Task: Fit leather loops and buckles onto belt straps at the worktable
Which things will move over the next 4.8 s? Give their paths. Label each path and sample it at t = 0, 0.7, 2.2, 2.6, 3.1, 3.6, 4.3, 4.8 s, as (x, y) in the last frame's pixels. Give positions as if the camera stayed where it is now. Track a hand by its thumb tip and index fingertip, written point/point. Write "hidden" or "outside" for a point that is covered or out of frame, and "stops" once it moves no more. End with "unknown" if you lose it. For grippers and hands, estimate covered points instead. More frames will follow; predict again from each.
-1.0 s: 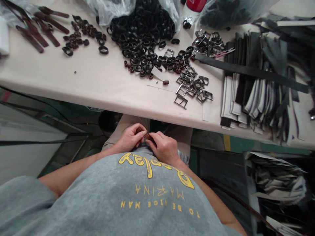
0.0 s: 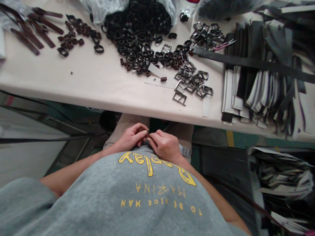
left hand: (149, 132)/(146, 133) (152, 134)/(146, 140) (135, 117)/(150, 122) (143, 120)/(156, 124) (147, 135)/(148, 125) (148, 136)/(152, 132) (143, 126)/(144, 126) (148, 133)/(149, 131)
right hand: (148, 138)/(152, 140) (152, 135)/(154, 143) (147, 134)/(147, 136) (147, 134)/(150, 139) (149, 134)/(149, 137) (149, 136)/(149, 140) (148, 135)/(149, 133) (148, 137)/(150, 140)

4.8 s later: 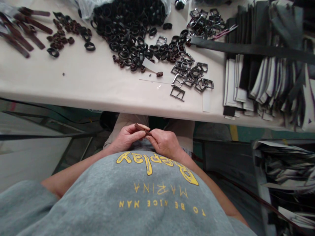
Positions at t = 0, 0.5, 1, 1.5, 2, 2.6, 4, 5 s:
brown leather belt strap with plastic sleeve: (145, 130) (148, 131) (150, 131) (149, 130) (147, 132) (141, 130) (159, 140) (174, 149)
left hand: (145, 132)/(147, 130) (140, 124)/(141, 124) (140, 123)/(140, 123) (139, 122)/(140, 123) (142, 132)/(145, 128) (142, 133)/(145, 130) (140, 131)/(142, 128) (142, 146)/(145, 142)
right hand: (145, 136)/(149, 139) (147, 138)/(152, 131) (150, 139)/(151, 126) (150, 135)/(151, 125) (151, 136)/(148, 137) (144, 142)/(148, 137) (196, 147)/(195, 156) (217, 152)/(205, 148)

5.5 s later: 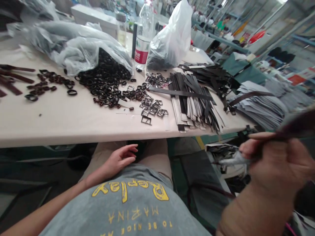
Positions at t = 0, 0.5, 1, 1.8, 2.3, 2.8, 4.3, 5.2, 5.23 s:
brown leather belt strap with plastic sleeve: (263, 143) (130, 158) (133, 163) (134, 166) (138, 162) (133, 160) (129, 157) (131, 160) (130, 160)
small brown leather loop: hidden hidden (136, 164) hidden hidden hidden (126, 155) hidden hidden
left hand: (135, 158)/(138, 147) (136, 162)/(137, 158) (136, 161)/(132, 161) (133, 162)/(129, 162) (116, 152)/(119, 160) (130, 157)/(125, 167) (131, 157)/(125, 163) (131, 161)/(128, 161) (131, 161)/(128, 161)
right hand: (254, 134)/(242, 136) (142, 162)/(144, 169) (143, 165)/(147, 172) (142, 167)/(146, 174) (151, 164)/(159, 174) (140, 163)/(140, 161) (128, 159)/(129, 158) (131, 161)/(132, 165) (131, 161)/(132, 165)

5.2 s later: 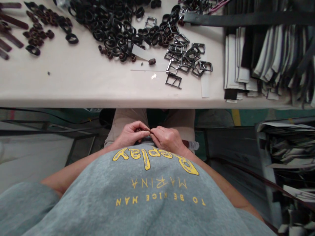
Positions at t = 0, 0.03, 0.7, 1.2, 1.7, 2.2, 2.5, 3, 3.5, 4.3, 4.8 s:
small brown leather loop: hidden hidden (145, 126) (147, 128) (149, 130) (150, 131) (150, 131) (149, 131) (148, 131) (148, 132) hidden
left hand: (151, 134)/(148, 132) (152, 134)/(148, 132) (143, 122)/(151, 118) (150, 131)/(152, 126) (149, 128)/(147, 134) (153, 134)/(149, 131) (153, 137)/(150, 132) (149, 131)/(146, 129) (149, 132)/(147, 131) stops
right hand: (151, 133)/(152, 136) (151, 133)/(152, 136) (153, 131)/(154, 132) (151, 133)/(153, 133) (153, 134)/(156, 136) (152, 134)/(154, 137) (150, 135)/(152, 137) (149, 137)/(152, 134) (148, 138)/(154, 139) (150, 141)/(156, 140) (152, 143)/(155, 139)

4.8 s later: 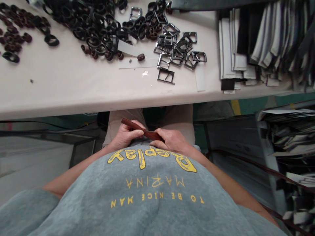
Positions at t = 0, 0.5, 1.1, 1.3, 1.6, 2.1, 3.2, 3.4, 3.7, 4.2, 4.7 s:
brown leather belt strap with plastic sleeve: (150, 134) (150, 134) (148, 133) (149, 134) (150, 135) (150, 133) (151, 129) (147, 126) (138, 125) (134, 127) (129, 122)
small brown leather loop: hidden hidden hidden hidden (149, 134) (153, 135) (133, 119) (125, 117) (115, 116) (114, 123) (100, 122)
left hand: (145, 133)/(144, 132) (143, 129)/(140, 128) (142, 127)/(141, 127) (142, 128)/(142, 128) (145, 135)/(144, 132) (151, 138)/(151, 134) (143, 125)/(142, 115) (136, 121)/(136, 112) (105, 107)/(120, 111) (106, 113)/(111, 111) (114, 125)/(112, 120)
right hand: (150, 143)/(153, 138) (151, 142)/(155, 138) (148, 140)/(155, 138) (149, 140)/(156, 140) (151, 141)/(155, 148) (152, 142)/(155, 142) (167, 141)/(171, 144) (167, 138)/(171, 141) (163, 135)/(169, 139) (158, 135)/(162, 139) (158, 129)/(158, 131)

